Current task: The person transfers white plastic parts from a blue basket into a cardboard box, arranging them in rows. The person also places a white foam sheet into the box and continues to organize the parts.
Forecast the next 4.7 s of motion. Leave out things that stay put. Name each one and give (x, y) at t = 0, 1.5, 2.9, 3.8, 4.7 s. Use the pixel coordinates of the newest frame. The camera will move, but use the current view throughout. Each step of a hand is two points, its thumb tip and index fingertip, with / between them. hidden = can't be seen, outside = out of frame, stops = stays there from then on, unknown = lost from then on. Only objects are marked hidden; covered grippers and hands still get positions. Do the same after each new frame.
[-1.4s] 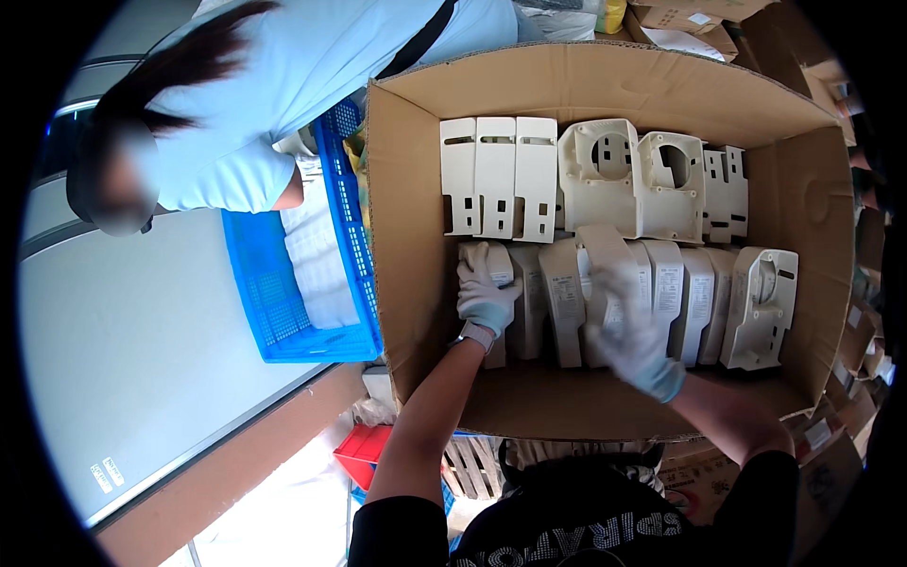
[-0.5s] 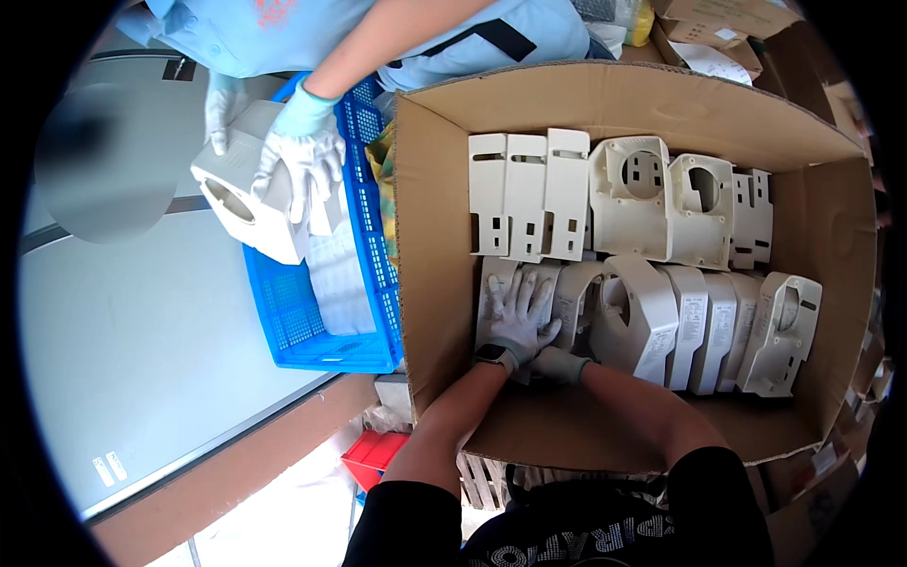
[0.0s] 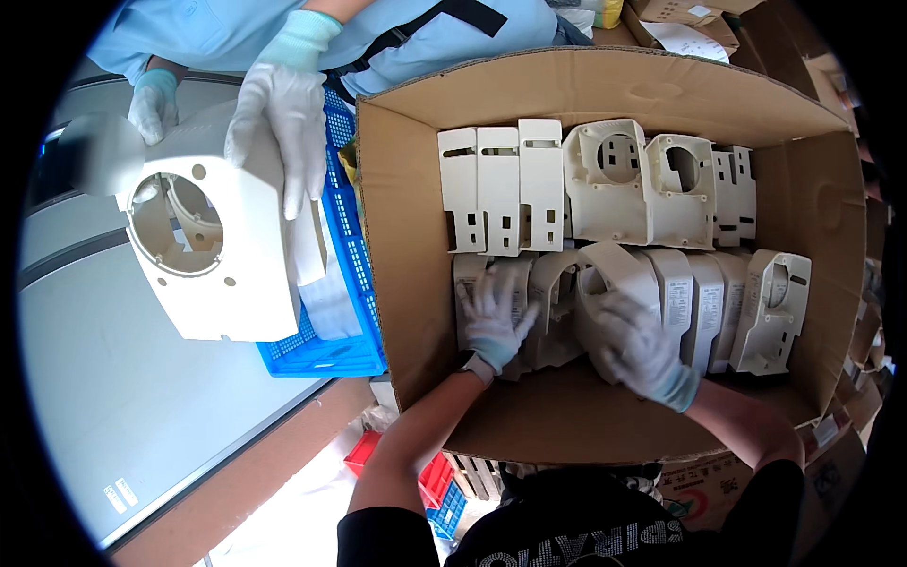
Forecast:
white plastic housing: (473, 301) (438, 322) hidden (482, 306) (482, 306)
white plastic housing: (510, 309) hidden hidden (542, 304) (559, 301)
white plastic housing: (616, 305) (596, 337) (615, 340) (710, 334) (719, 334)
left hand: (528, 305)/(501, 269) (511, 274)/(493, 251) (490, 308)/(479, 288) (549, 300)/(508, 269) (591, 318)/(556, 274)
right hand: (606, 345)/(605, 306) (632, 338)/(644, 298) (647, 335)/(656, 293) (763, 351)/(750, 311) (769, 358)/(751, 320)

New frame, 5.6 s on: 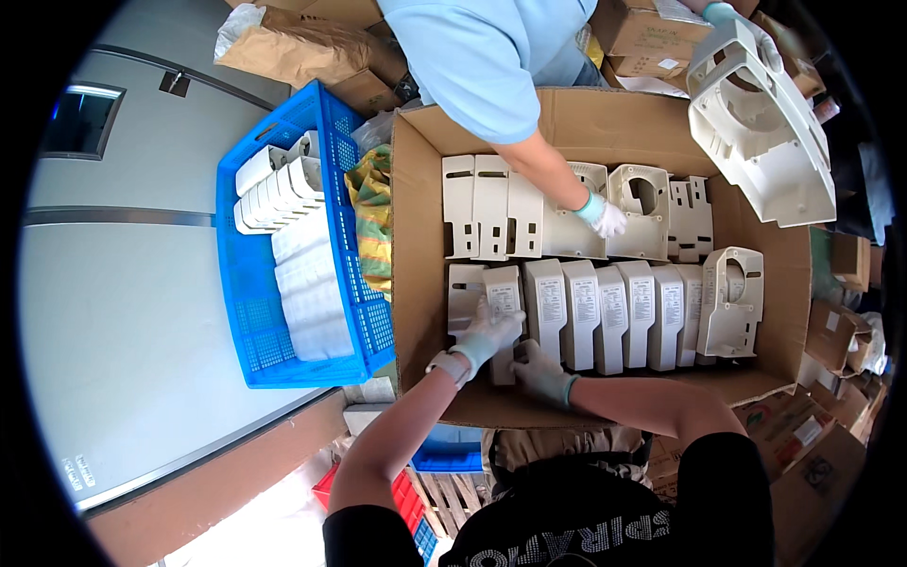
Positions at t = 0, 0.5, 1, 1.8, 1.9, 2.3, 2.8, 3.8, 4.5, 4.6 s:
white plastic housing: (546, 309) (543, 296) (527, 302) stops
white plastic housing: (731, 302) (731, 302) (744, 294) (700, 315) (717, 309) (684, 336) (664, 314) (634, 313) (650, 315) (649, 315)
left hand: (517, 324)/(481, 295) (570, 335)/(575, 299) (582, 375)/(602, 352) (597, 358)/(588, 356) (604, 359)/(597, 357) (623, 359)/(624, 340) (607, 379)/(606, 364) (611, 374)/(622, 344) (645, 337)/(647, 291) (648, 324)/(646, 279)
right hand: (510, 365)/(520, 352) (653, 322)/(660, 306) (710, 320)/(716, 318) (714, 318)/(700, 330) (734, 310)/(717, 320) (659, 356)/(667, 329) (634, 315)/(638, 304) (630, 296)/(638, 262) (679, 318)/(683, 287) (675, 306)/(677, 276)

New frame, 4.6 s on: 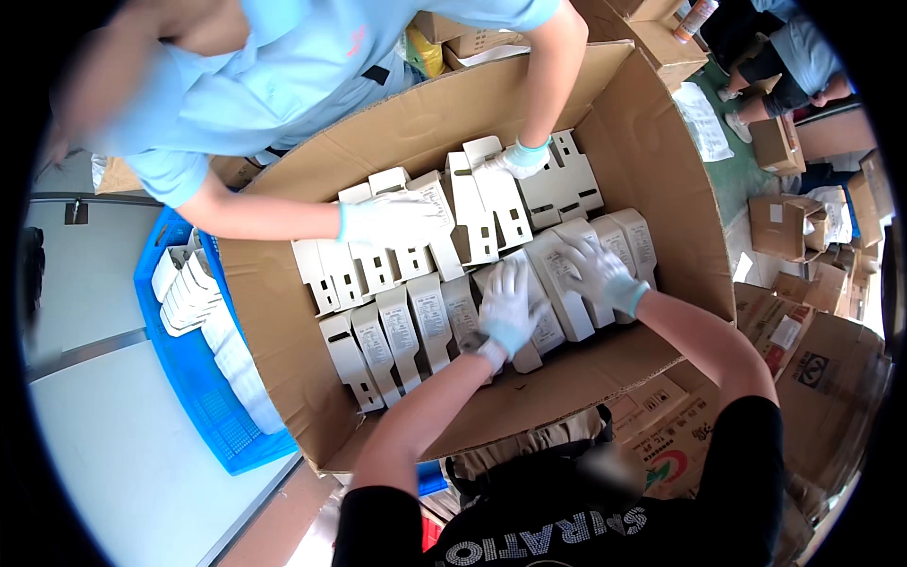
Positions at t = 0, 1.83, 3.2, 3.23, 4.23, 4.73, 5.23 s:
white plastic housing: (522, 312) (476, 391) (478, 284) (475, 291) (564, 284) (561, 289) (565, 304)
left hand: (543, 309)/(525, 265) (490, 430)/(464, 383) (430, 341)/(421, 333) (416, 337)/(411, 333) (510, 286)/(522, 278) (535, 296)/(526, 302) (566, 273)/(545, 239)
right hand: (568, 280)/(562, 247) (546, 306)/(547, 283) (534, 277)/(521, 275) (530, 281)/(522, 278) (611, 273)/(609, 213) (597, 279)/(615, 234) (559, 269)/(558, 246)

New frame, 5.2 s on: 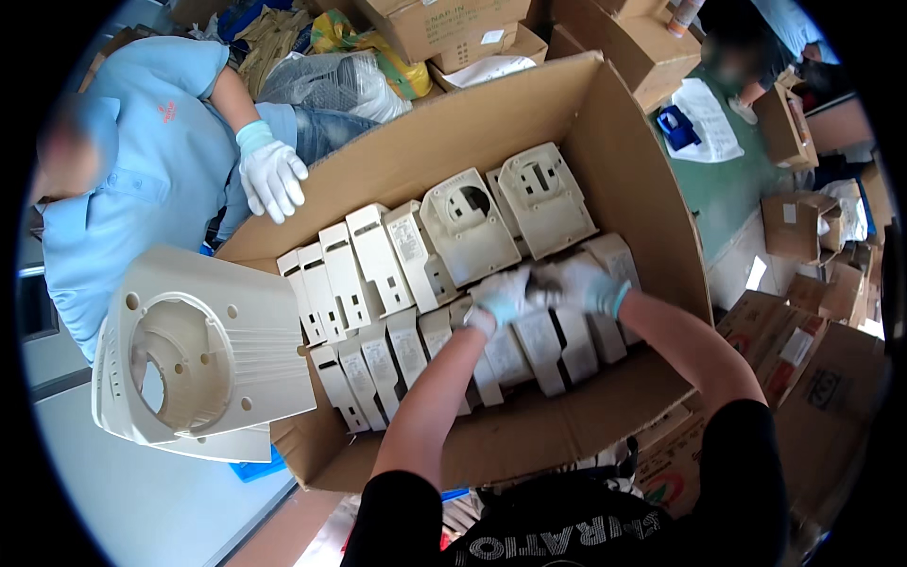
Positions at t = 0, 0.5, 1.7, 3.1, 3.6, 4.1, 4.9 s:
white plastic housing: (539, 340) (546, 318) (553, 309) stops
white plastic housing: hidden hidden (379, 313) (379, 313) (380, 326) (512, 217) (540, 191)
white plastic housing: hidden hidden (319, 353) (319, 353) (369, 353) (422, 338) (416, 313)
left hand: (547, 302)/(527, 266) (537, 302)/(519, 270) (494, 275)/(463, 260) (531, 301)/(511, 276) (404, 394)/(342, 385) (444, 376)/(377, 337) (466, 301)/(419, 275)
right hand: (537, 300)/(540, 273) (555, 307)/(547, 265) (525, 261)/(542, 251) (446, 367)/(424, 292) (384, 317)/(386, 315) (544, 172)/(521, 177) (553, 179)/(568, 166)

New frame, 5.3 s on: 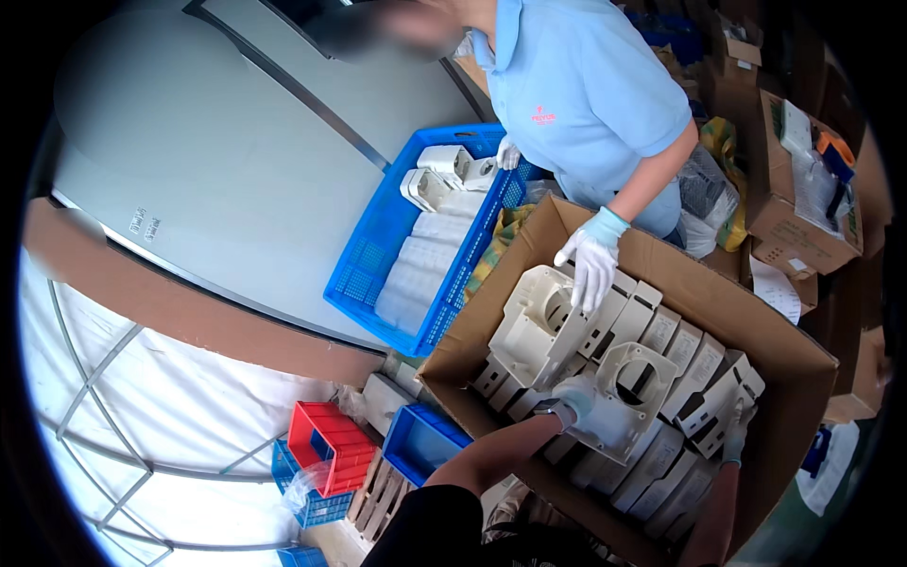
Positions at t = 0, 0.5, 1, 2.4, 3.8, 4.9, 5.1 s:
white plastic housing: (720, 404) (742, 386) (742, 386) (744, 381) (741, 393) stops
white plastic housing: (626, 400) (761, 402) (756, 418) (769, 407) (772, 419) stops
white plastic housing: (539, 326) (539, 326) (539, 326) (539, 326) (637, 412) (723, 510) (724, 507)
left hand: (593, 387)/(584, 379) (738, 418)/(743, 402) (739, 420)/(744, 410) (722, 432)/(731, 394) (613, 430)/(623, 421) (667, 496)/(664, 488) (670, 464)/(667, 451)
right hand: (740, 403)/(755, 403) (740, 424)/(738, 418) (762, 457)/(759, 451) (735, 417)/(755, 399) (649, 448)/(687, 422) (717, 481)/(758, 474) (743, 480)/(770, 472)

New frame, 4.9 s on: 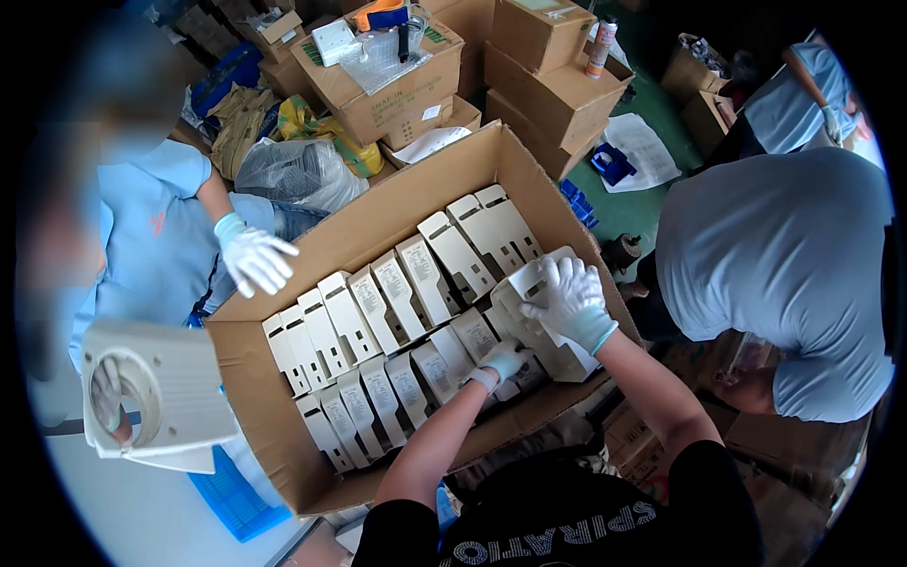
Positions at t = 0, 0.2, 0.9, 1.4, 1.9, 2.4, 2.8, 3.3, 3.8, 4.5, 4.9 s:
white plastic housing: (561, 312) (552, 314) (558, 318) (519, 314) (552, 296) (548, 292) (573, 306) (572, 306) (566, 313) stops
white plastic housing: (534, 326) (528, 333) (528, 333) (517, 340) (507, 346) (535, 337) (543, 332) (541, 332) (534, 332) stops
white plastic housing: hidden hidden (427, 315) (427, 315) (427, 315) (427, 315) (427, 315) (427, 315) (435, 296) (481, 262) (498, 221)
left hand: (531, 352)/(524, 351) (498, 339)/(486, 336) (503, 325)/(478, 303) (436, 297)/(451, 277) (488, 319)/(496, 314) (539, 324)/(517, 311) (561, 324)/(540, 306) (515, 350)/(485, 319) (415, 280)/(386, 266) (486, 213)/(464, 197) (360, 397)/(349, 393)
right hand: (528, 308)/(549, 259) (539, 283)/(549, 248) (534, 295)/(544, 254) (553, 271)/(544, 234) (537, 300)/(532, 294) (556, 300)/(564, 266) (599, 330)/(601, 294) (551, 329)/(575, 279) (478, 347)/(484, 293) (497, 210)/(514, 188) (494, 171)/(509, 166)

